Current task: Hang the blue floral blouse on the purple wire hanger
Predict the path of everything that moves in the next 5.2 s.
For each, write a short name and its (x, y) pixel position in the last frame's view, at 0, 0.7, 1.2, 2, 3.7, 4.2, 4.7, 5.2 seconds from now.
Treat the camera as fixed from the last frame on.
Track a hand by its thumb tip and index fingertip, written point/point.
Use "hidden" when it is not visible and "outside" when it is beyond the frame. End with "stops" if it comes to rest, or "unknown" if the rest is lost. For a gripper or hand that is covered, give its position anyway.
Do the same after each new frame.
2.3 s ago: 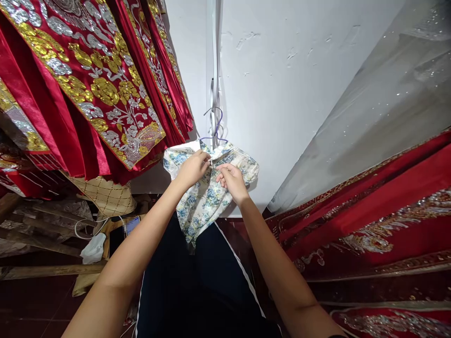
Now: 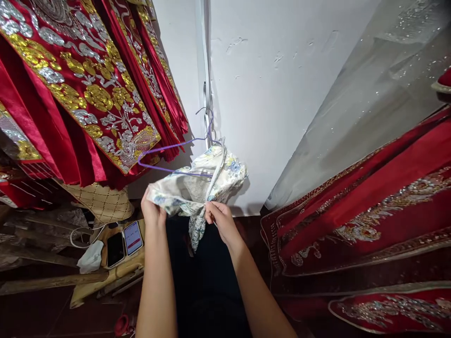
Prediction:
blue floral blouse: (199, 192) (197, 226) (213, 224) (200, 211) (215, 192) (218, 193) (215, 187) (219, 180)
purple wire hanger: (192, 155) (192, 155) (192, 155) (192, 155) (208, 142) (206, 141) (207, 140) (212, 127)
right hand: (206, 203)/(208, 216) (199, 221)/(193, 222) (227, 191)/(221, 190) (217, 171)/(214, 166) (256, 165)/(256, 167) unknown

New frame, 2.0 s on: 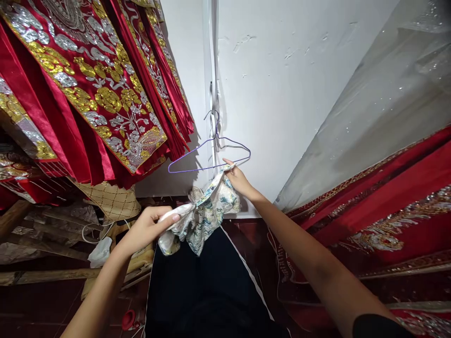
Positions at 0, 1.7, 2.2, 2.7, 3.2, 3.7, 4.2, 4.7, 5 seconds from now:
blue floral blouse: (204, 211) (220, 193) (223, 194) (220, 188) (224, 181) (216, 204) (161, 246) (185, 219) (196, 181)
purple wire hanger: (211, 154) (214, 142) (211, 141) (213, 140) (218, 127) (173, 141) (181, 191) (172, 181) (192, 139)
left hand: (177, 217)/(166, 229) (177, 150)/(182, 148) (178, 150)/(181, 149) (168, 158)/(168, 160) (196, 157)/(202, 149) (191, 162)/(203, 162) (171, 210)/(171, 219) (154, 180)/(154, 178) (168, 182)/(170, 164)
right hand: (223, 171)/(220, 166) (264, 166)/(263, 168) unknown

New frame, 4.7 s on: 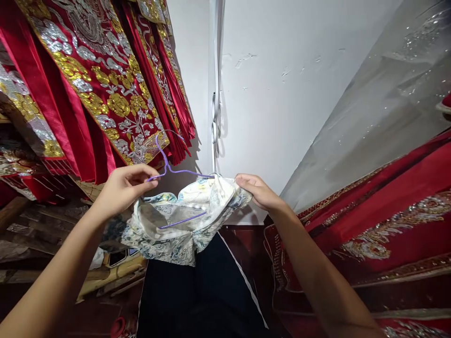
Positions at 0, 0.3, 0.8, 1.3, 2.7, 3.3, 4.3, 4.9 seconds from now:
blue floral blouse: (185, 221) (196, 185) (208, 187) (208, 183) (214, 189) (210, 197) (238, 192) (205, 217)
purple wire hanger: (173, 183) (195, 144) (211, 149) (212, 137) stops
left hand: (156, 182)/(156, 180) (170, 184)/(173, 167) (204, 206)/(200, 210) (213, 218)/(222, 220) (209, 162)/(209, 136) (211, 171)/(200, 143) (196, 166)/(193, 154) (195, 194)/(192, 192)
right hand: (237, 179)/(236, 188) (249, 141)/(244, 149) (270, 162)/(264, 163) (209, 230)/(208, 227) (213, 222)/(216, 225) (215, 166)/(213, 171) (325, 181)/(308, 195) (226, 196)/(215, 207)

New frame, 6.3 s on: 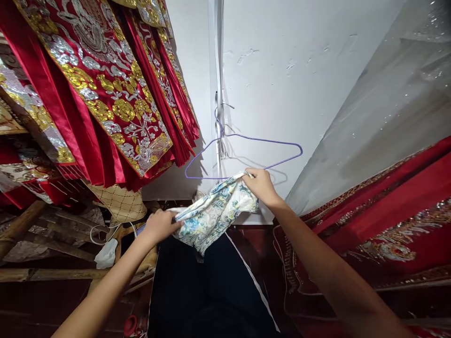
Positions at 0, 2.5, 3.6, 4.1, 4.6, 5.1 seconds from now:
blue floral blouse: (215, 211) (215, 188) (155, 251) (220, 179) (220, 190) (203, 189)
purple wire hanger: (236, 155) (217, 138) (169, 202) (229, 126) (223, 131) (216, 138)
right hand: (243, 176)/(251, 182) (273, 150)/(255, 154) (221, 184)/(219, 190) (292, 147)/(286, 149) unknown

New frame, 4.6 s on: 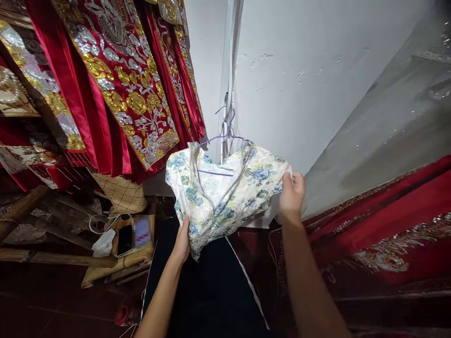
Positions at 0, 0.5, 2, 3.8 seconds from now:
blue floral blouse: (222, 190) (206, 188) (213, 184) (214, 182)
left hand: (186, 216)/(191, 210) (209, 232)/(206, 217) (213, 193)/(214, 179) (168, 168)/(166, 174)

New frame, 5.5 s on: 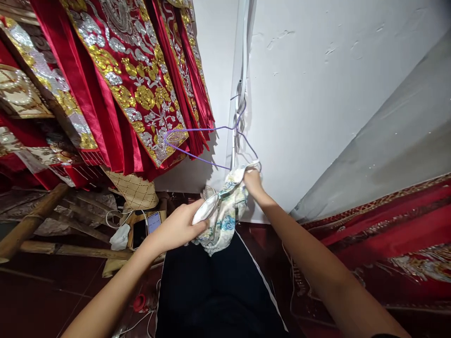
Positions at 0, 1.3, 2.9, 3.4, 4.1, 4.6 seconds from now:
blue floral blouse: (222, 214) (226, 200) (235, 188) (235, 187) (248, 179) (246, 173)
purple wire hanger: (215, 146) (257, 148) (236, 130) (240, 129) (261, 115) (268, 110)
left hand: (206, 222)/(207, 222) (205, 150)/(217, 140) (204, 145)/(205, 140) (206, 145)/(206, 143) (198, 140)/(196, 130) (211, 150)/(206, 131)
right hand: (239, 169)/(241, 172) (271, 182)/(273, 181) unknown

